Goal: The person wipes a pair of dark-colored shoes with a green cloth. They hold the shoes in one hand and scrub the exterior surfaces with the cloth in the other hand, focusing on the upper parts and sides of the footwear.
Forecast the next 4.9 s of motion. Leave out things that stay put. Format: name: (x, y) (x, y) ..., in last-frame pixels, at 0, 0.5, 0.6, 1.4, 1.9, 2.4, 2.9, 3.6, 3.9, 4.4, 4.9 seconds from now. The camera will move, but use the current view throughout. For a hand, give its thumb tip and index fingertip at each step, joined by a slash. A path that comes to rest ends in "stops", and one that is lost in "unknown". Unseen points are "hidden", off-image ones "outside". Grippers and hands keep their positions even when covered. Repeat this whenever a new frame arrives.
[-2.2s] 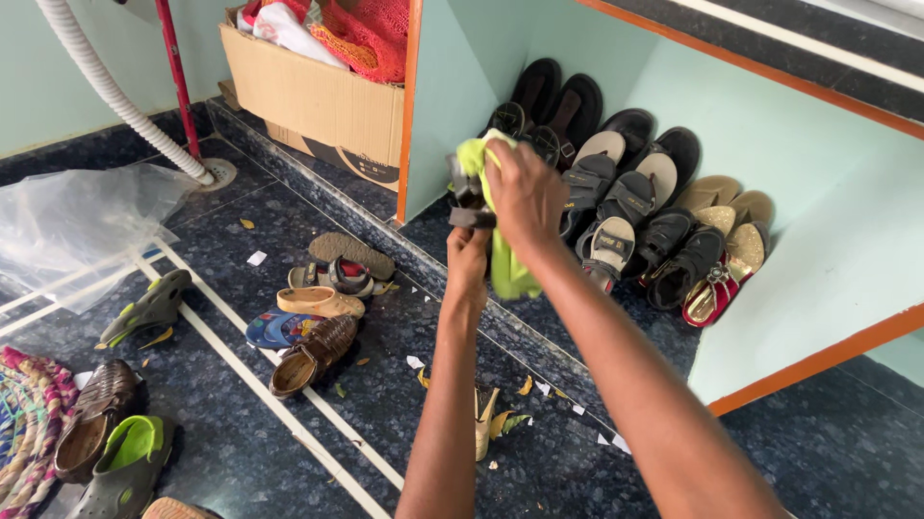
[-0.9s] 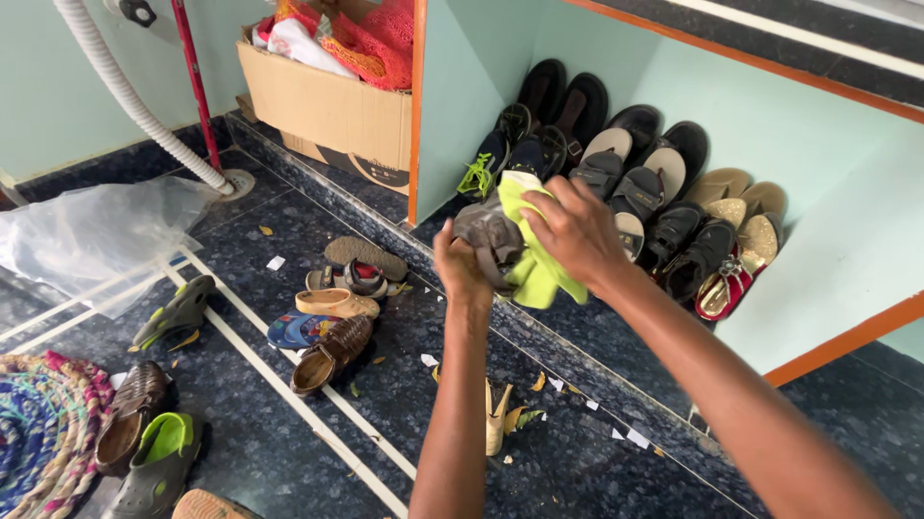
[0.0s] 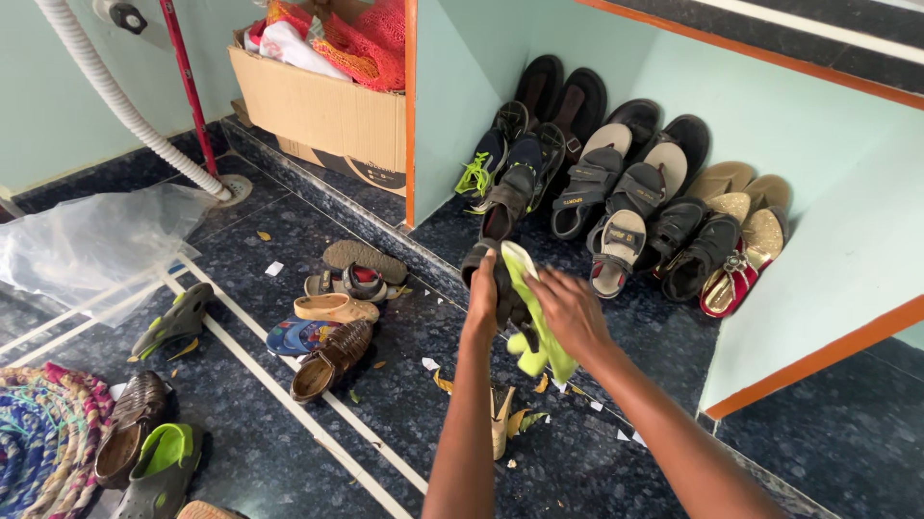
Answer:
dark grey strap shoe: (498, 288) (507, 296) (504, 298) (528, 325) (533, 301) (502, 306) (510, 313) (521, 335) (514, 332) (509, 339) (500, 339)
lime green cloth: (540, 320) (544, 314) (531, 338) (541, 370) (551, 345) (527, 357) (558, 304) (548, 321) (511, 271) (523, 281) (529, 290)
left hand: (491, 255)/(508, 262) (523, 304)/(514, 291) (525, 315)/(520, 299) (489, 306)/(495, 289) (483, 307)/(482, 287) (511, 324)/(504, 314) (515, 303)/(506, 297) (533, 309)/(525, 283) (510, 304)/(505, 280) (478, 271)/(508, 285) (465, 272)/(488, 280)
right hand: (547, 293)/(529, 277) (557, 280)/(554, 278) (530, 300)/(532, 282) (538, 314)/(566, 287) (537, 285)/(573, 256) (526, 323)/(531, 316) (571, 254)/(568, 257) (551, 315)/(543, 294) (514, 272)/(511, 260) (518, 306)/(514, 290) (498, 297)/(488, 275)

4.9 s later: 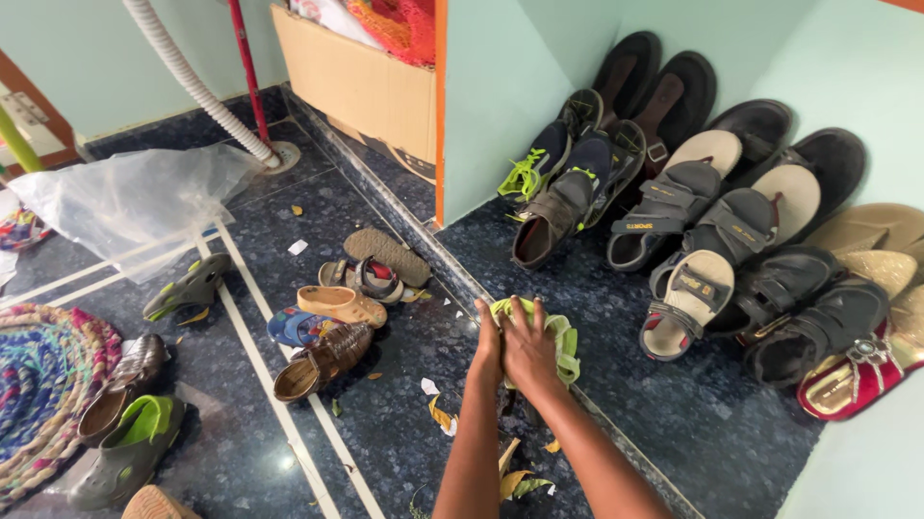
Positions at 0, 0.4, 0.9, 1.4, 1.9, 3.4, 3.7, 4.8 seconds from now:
dark grey strap shoe: (508, 386) (520, 387) (529, 381) (534, 380) (529, 387) (476, 336) (446, 343) (442, 337)
lime green cloth: (552, 337) (544, 333) (550, 324) (521, 316) (519, 322) (512, 334) (478, 326) (453, 328)
left hand: (479, 301)/(512, 310) (480, 303)/(512, 309) (522, 357)/(509, 329) (528, 359)/(514, 320) (520, 359)/(519, 344) (464, 315)/(479, 318) (449, 332)/(462, 322) (443, 328)/(456, 325)
right hand: (512, 339)/(506, 310) (502, 317)/(502, 301) (506, 299)/(512, 290) (516, 324)/(514, 309) (502, 323)/(501, 308) (492, 294)/(497, 276) (443, 331)/(455, 311) (444, 329)/(453, 313)

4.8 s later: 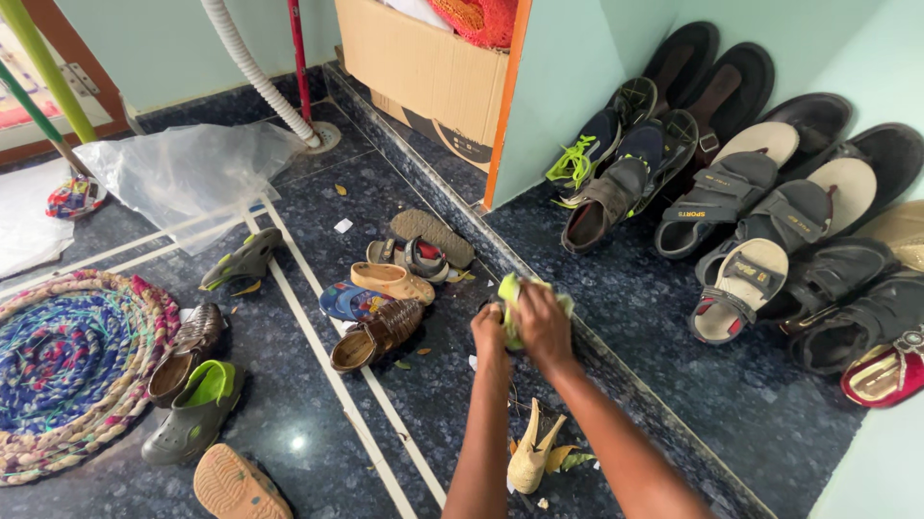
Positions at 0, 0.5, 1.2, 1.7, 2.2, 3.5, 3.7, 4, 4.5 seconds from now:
dark grey strap shoe: (495, 314) (490, 325) (487, 344) (520, 361) (534, 346) (598, 367) (591, 368) (604, 372) (595, 361)
lime green cloth: (520, 303) (509, 312) (510, 361) (561, 326) (568, 337) (591, 339) (588, 327) (592, 315) (608, 345)
left hand: (497, 305)/(509, 303) (480, 314)/(493, 315) (485, 336)/(499, 339) (504, 322)/(513, 336) (535, 322)/(571, 324) (620, 370)/(611, 343) (610, 365)/(593, 343) (609, 342)/(603, 330) (575, 324)/(594, 327)
right hand: (511, 303)/(520, 288) (490, 304)/(499, 303) (501, 308)/(504, 314) (545, 290)/(558, 283) (582, 372)/(574, 342) (611, 348)/(593, 322) (605, 338)/(586, 310) (609, 315)/(596, 293) (635, 363)/(613, 339)

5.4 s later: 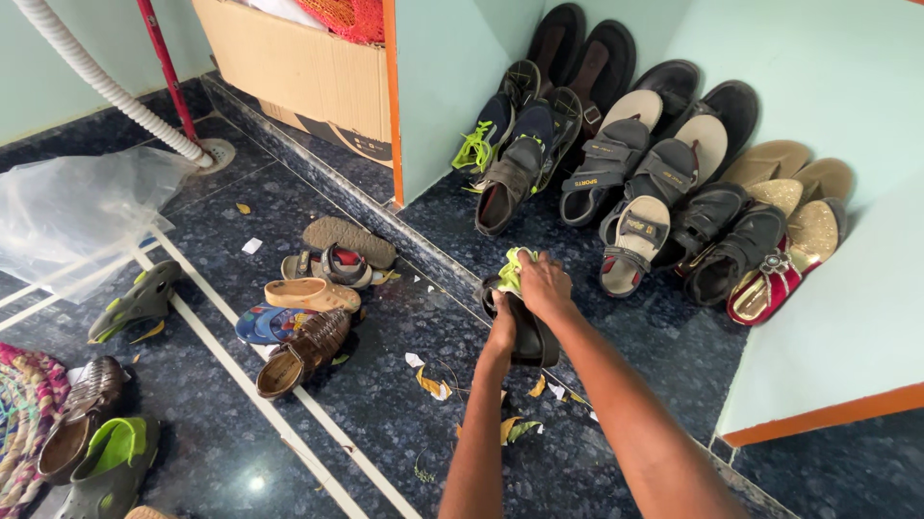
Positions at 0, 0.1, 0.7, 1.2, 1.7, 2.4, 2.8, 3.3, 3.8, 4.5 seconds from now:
dark grey strap shoe: (525, 329) (527, 330) (522, 325) (520, 332) (525, 330) (520, 330) (495, 311) (512, 302) (512, 332) (500, 316)
lime green cloth: (514, 271) (515, 272) (530, 309) (520, 282) (529, 303) (525, 294) (525, 285) (541, 313) (494, 292) (504, 285)
left hand: (498, 293)/(518, 297) (498, 294)/(517, 295) (497, 300)/(527, 301) (497, 300)/(518, 301) (492, 305)/(530, 300) (500, 305)/(533, 310) (497, 304)/(534, 299) (477, 308)/(529, 302) (456, 316)/(499, 300) (445, 305)/(481, 279)
right hand: (520, 273)/(522, 259) (521, 277)/(522, 262) (547, 312)/(529, 299) (522, 286)/(518, 276) (549, 312)/(528, 300) (531, 301)/(519, 289) (506, 309)/(506, 291) (539, 343)/(527, 326) (497, 294)/(481, 271) (495, 317)/(480, 302)

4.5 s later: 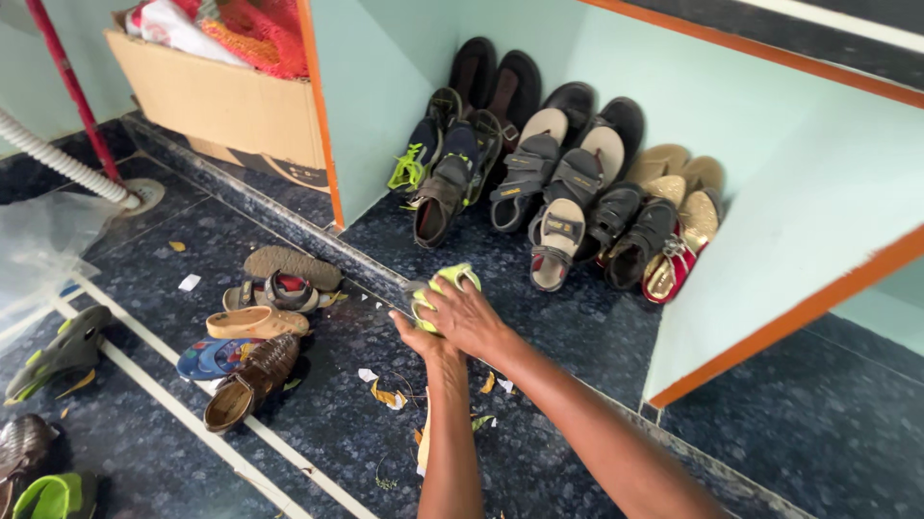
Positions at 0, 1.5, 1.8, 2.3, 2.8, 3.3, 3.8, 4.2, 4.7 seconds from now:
dark grey strap shoe: (445, 320) (424, 274) (421, 292) (413, 276) (397, 271) (378, 247) (381, 272) (414, 281) (429, 287)
lime green cloth: (445, 290) (420, 216) (424, 237) (429, 251) (438, 233) (404, 261) (445, 284) (461, 268) (479, 287)
left hand: (393, 315)/(425, 288) (447, 309)/(429, 299) (397, 270)/(415, 269) (381, 264)/(402, 264) (421, 295)/(417, 275) (365, 284)/(380, 258) (379, 279)/(377, 271) (446, 291)/(445, 278) (468, 304)/(463, 296)
right hand: (439, 319)/(424, 307) (410, 222)/(416, 180) (421, 240)/(432, 197) (434, 276)/(433, 206) (440, 236)/(448, 192) (393, 294)/(402, 241) (458, 299)/(448, 266) (475, 286)/(452, 262) (460, 278)/(463, 241)

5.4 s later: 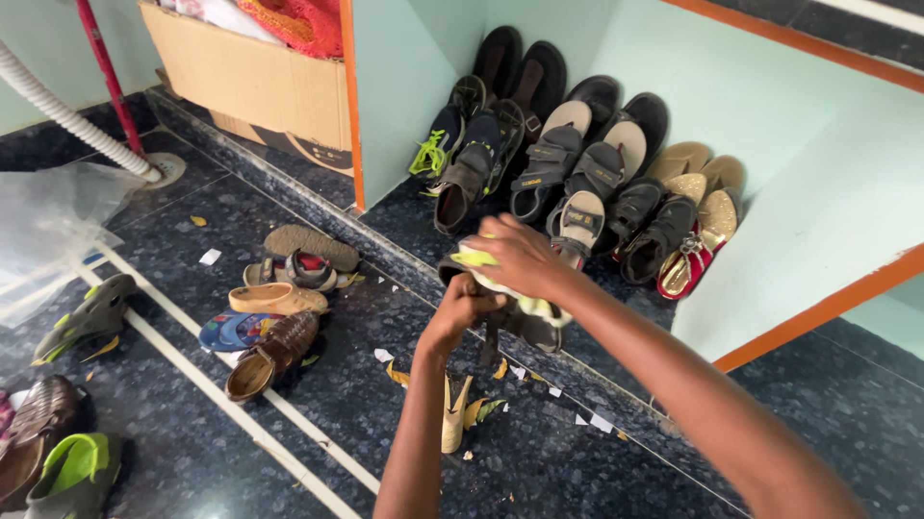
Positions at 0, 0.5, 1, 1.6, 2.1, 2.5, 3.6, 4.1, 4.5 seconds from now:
dark grey strap shoe: (502, 307) (509, 326) (494, 319) (498, 342) (450, 275) (471, 299) (444, 312) (420, 297) (406, 298)
lime green cloth: (502, 281) (492, 249) (513, 303) (494, 267) (468, 280) (448, 233) (423, 260) (421, 269) (441, 277)
left hand: (502, 300)/(500, 281) (505, 331)/(497, 325) (488, 322)/(486, 317) (499, 334)/(491, 324) (471, 303)/(476, 300) (460, 300)/(437, 283) (429, 305)/(420, 287) (403, 292)/(397, 276) (386, 288)/(388, 279)
right hand: (478, 270)/(469, 245) (490, 255)/(478, 231) (500, 301)/(502, 277) (483, 279)/(484, 265) (468, 286)/(464, 262) (444, 237)/(440, 216) (427, 256)/(415, 241) (427, 270)/(415, 254) (437, 278)/(428, 257)

